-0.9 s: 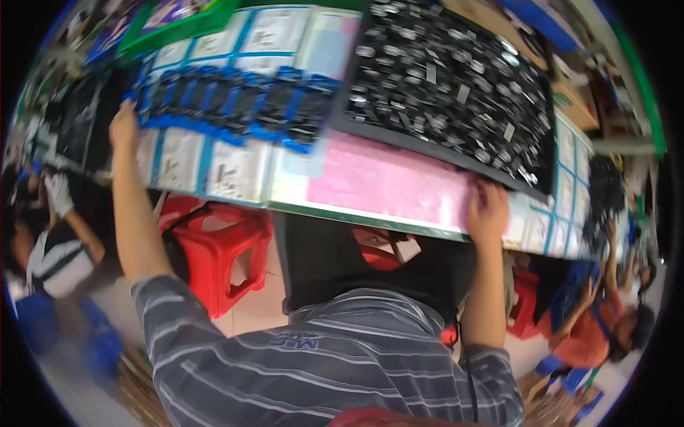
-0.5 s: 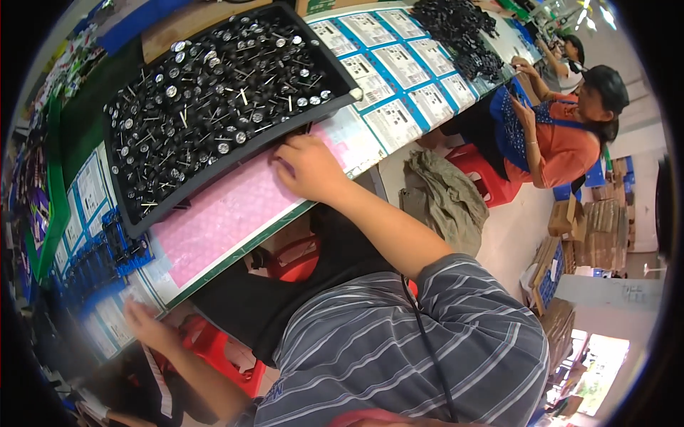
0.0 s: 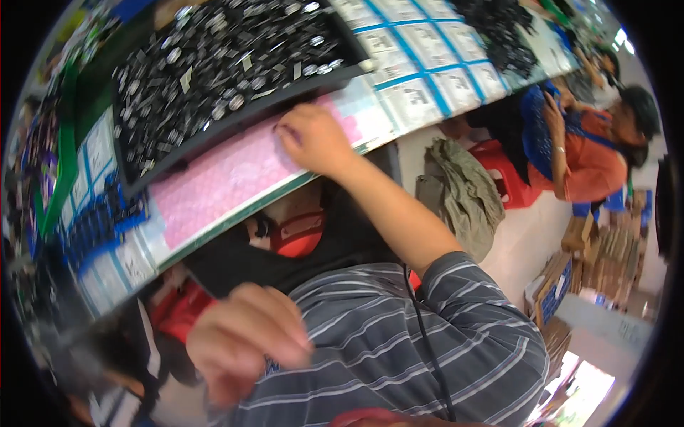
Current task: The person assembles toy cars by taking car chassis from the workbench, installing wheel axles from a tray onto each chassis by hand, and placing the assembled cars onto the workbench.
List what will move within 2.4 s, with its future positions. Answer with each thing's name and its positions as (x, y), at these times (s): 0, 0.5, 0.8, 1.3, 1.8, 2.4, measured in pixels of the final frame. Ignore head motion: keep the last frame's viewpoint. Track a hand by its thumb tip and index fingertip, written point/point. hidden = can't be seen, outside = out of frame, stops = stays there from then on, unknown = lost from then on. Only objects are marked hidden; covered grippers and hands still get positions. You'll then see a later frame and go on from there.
left hand: (218, 389)/(257, 347) outside outside (236, 181)/(233, 186) (234, 181)/(232, 184) (240, 179)/(236, 180)
right hand: (289, 131)/(291, 127) (287, 132)/(290, 129) (286, 128)/(289, 125) (288, 134)/(291, 131) (300, 126)/(299, 125) (348, 17)/outside

